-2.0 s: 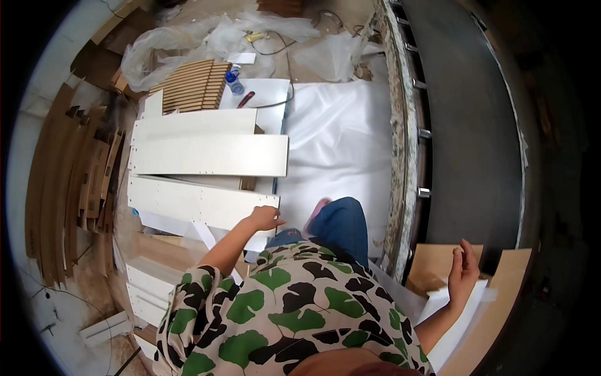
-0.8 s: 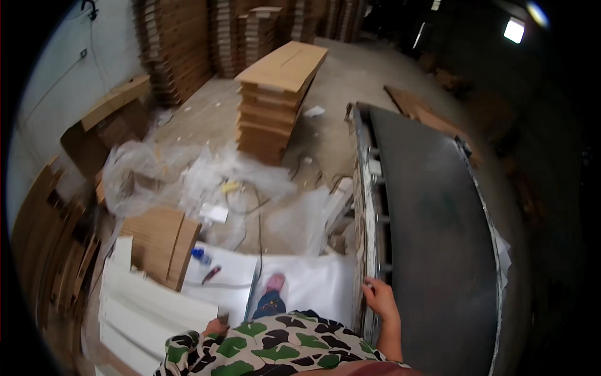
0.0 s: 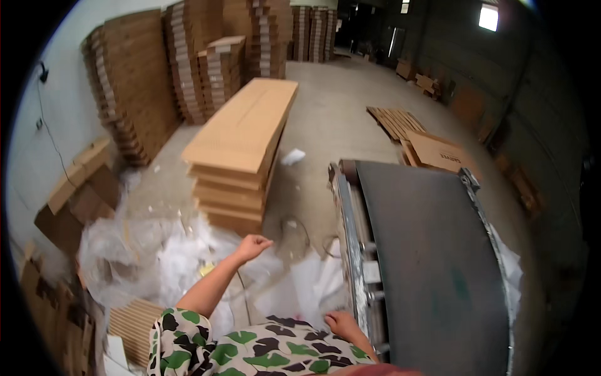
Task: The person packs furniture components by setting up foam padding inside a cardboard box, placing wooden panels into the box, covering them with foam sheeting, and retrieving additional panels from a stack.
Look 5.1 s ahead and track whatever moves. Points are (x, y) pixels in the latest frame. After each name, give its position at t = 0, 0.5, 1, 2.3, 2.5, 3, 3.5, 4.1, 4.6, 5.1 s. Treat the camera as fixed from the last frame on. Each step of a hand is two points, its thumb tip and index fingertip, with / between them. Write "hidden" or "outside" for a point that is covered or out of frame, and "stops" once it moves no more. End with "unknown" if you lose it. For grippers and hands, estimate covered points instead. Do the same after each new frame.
long brown cardboard box: (243, 124) (249, 120) (268, 116) (445, 288) (449, 315) (430, 373) (438, 351) (442, 343) (435, 347) (437, 342)
left hand: (271, 241)/(268, 243) (267, 147)/(256, 143) (285, 140)/(282, 144) (398, 265)/(400, 255) (376, 290)/(379, 275) (369, 270)/(379, 272) (359, 220)/(375, 216) (445, 158)/(450, 147) (470, 250)/(483, 243) (409, 304)/(421, 309)
right hand: (327, 316)/(328, 313) (360, 269)/(361, 267) (336, 261)/(336, 266) (384, 330)/(384, 326) (383, 368)/(384, 364) outside outside (411, 359)/(411, 363) (389, 355)/(391, 365) (387, 361)/(391, 369)

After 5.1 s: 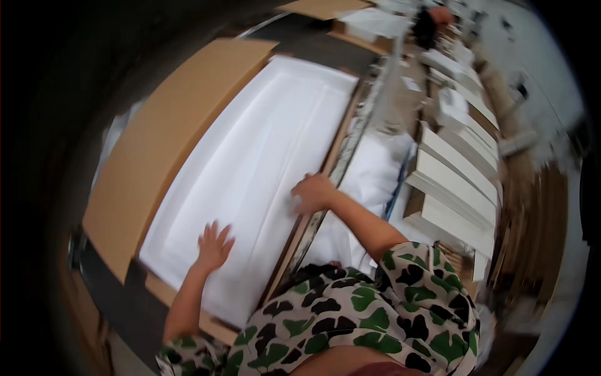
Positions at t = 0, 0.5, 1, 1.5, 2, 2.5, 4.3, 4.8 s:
long brown cardboard box: (239, 174) (252, 155) stops
white foam liner sheet: (252, 179) (257, 181) (262, 164) (258, 162) (260, 161) (370, 51) stops
left hand: (231, 238)/(224, 221) (272, 250)/(245, 219) (279, 254)/(268, 226) (279, 250)/(277, 234) (280, 241)/(278, 226) (265, 210)/(265, 204) (419, 167)/(417, 162) (421, 168)/(421, 161)
right hand: (302, 208)/(301, 193) (306, 199)/(304, 186) (300, 179)/(301, 169) (309, 162)/(308, 158) (386, 221)/(386, 218) (395, 286)/(397, 287) (427, 205)/(421, 208) (428, 193)/(422, 198)

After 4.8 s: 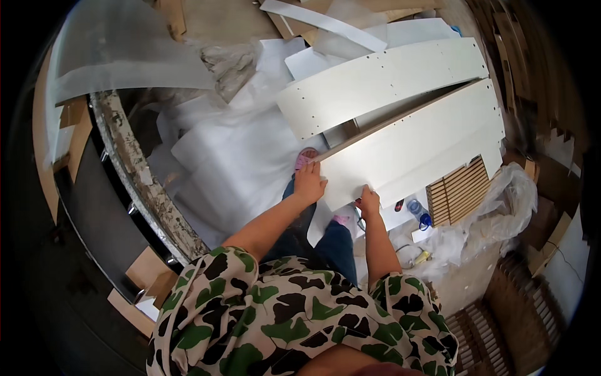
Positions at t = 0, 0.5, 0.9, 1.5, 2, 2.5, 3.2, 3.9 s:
long white wooden panels: (413, 141) (408, 135) (387, 99) (401, 128) (424, 174) (377, 260) outside outside
left hand: (325, 181)/(316, 160) (335, 149)/(314, 145) (308, 93)/(295, 81) (320, 142)/(309, 131) (348, 245)/(340, 220) (335, 359)/(319, 342) outside (277, 367)/(274, 370)
right hand: (364, 182)/(360, 188) (360, 178)/(353, 182) (331, 127)/(327, 128) (359, 157)/(342, 156) (442, 179)/(427, 162) (423, 219)/(402, 202) (216, 360)/(200, 349) (194, 340)/(191, 335)

